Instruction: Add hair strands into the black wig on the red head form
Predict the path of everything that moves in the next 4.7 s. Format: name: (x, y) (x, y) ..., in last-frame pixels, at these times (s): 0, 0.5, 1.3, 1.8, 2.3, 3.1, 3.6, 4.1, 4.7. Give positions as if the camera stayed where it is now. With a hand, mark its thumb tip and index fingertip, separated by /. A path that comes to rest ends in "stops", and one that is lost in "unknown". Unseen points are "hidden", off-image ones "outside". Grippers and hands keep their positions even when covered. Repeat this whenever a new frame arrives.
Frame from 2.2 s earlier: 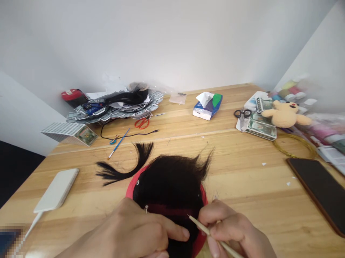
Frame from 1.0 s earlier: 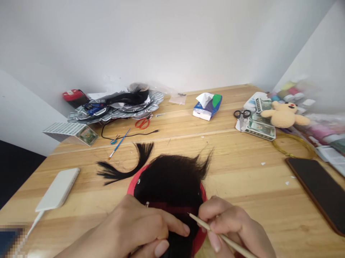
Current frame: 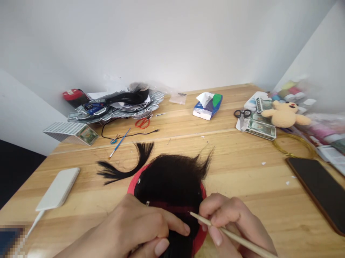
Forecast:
wooden ventilating needle: (245, 243) (233, 249) (233, 247) hidden hidden (256, 232) (259, 213) (268, 207) (266, 206)
left hand: (189, 257)/(190, 224) (172, 240)/(194, 233) (175, 237)/(195, 233) (171, 235)/(195, 233) (172, 241)/(192, 238) (168, 238)/(191, 237) (164, 233)/(184, 243) (176, 211)/(163, 240) (164, 222)/(168, 242)
right hand: (212, 218)/(214, 233) (189, 230)/(201, 228) (207, 227)/(212, 246) unknown

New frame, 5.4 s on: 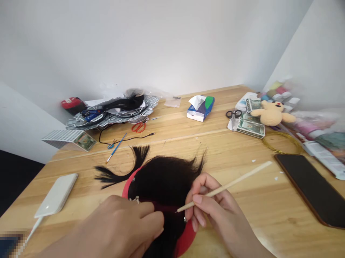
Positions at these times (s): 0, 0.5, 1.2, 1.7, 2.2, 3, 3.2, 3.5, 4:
wooden ventilating needle: (222, 188) (220, 186) (227, 200) (230, 200) (229, 195) (233, 204) (233, 199) (228, 197) (223, 192)
small bunch of black hair strands: hidden hidden hidden hidden (146, 225) (145, 232) (145, 230) (146, 231) (148, 232)
right hand: (190, 188)/(193, 198) (190, 190)/(194, 198) (189, 201)/(194, 213) (186, 204)/(195, 214) (189, 200)/(197, 210) (189, 206)/(189, 218) (189, 203)/(192, 215) (190, 200)/(191, 211) (188, 194)/(190, 206)

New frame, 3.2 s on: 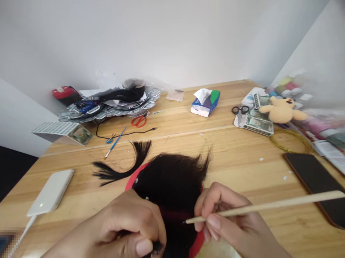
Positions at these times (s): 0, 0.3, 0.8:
wooden ventilating needle: (258, 207) (253, 205) (244, 198)
right hand: (204, 210)/(205, 221) (207, 208)/(205, 217) (204, 200)/(202, 210)

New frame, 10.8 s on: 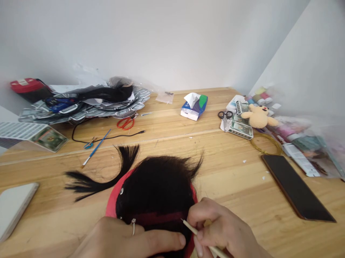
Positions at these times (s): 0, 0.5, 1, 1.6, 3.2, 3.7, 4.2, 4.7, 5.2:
wooden ventilating needle: (217, 251) (255, 201) (238, 189) (236, 187) (231, 187) (239, 188) (231, 187) (245, 200) (245, 201)
right hand: (183, 246)/outside (196, 213)/(201, 222) (197, 205)/(196, 212) (192, 208)/(198, 209) (196, 203)/(198, 208) (198, 203)/(200, 211) (199, 205)/(201, 208) (188, 216)/(201, 216) (190, 216)/(197, 219)

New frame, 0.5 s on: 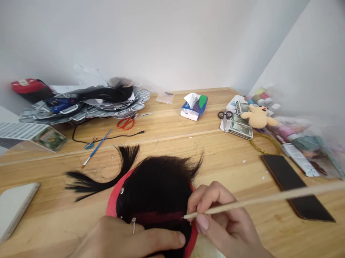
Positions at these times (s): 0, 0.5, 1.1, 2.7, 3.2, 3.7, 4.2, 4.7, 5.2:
wooden ventilating needle: (253, 201) (237, 188) (235, 186) (230, 187) (239, 187) (230, 186) (244, 199) (244, 200) (240, 195)
right hand: (195, 212)/(200, 221) (196, 204)/(195, 211) (192, 207)/(198, 208) (196, 202)/(197, 207) (197, 202)/(200, 210) (198, 204)/(201, 208) (188, 215)/(200, 215) (189, 216)/(197, 218) (197, 206)/(196, 213)

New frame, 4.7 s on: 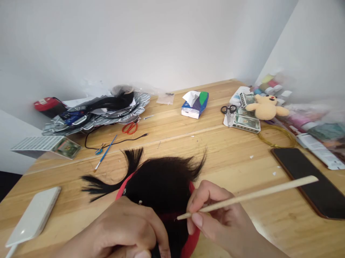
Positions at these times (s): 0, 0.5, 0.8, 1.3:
wooden ventilating needle: (241, 199) (236, 193) (233, 191) (229, 188)
right hand: (186, 214)/(194, 217) (191, 205)/(193, 212) (193, 206)/(195, 213) (192, 203)/(195, 210)

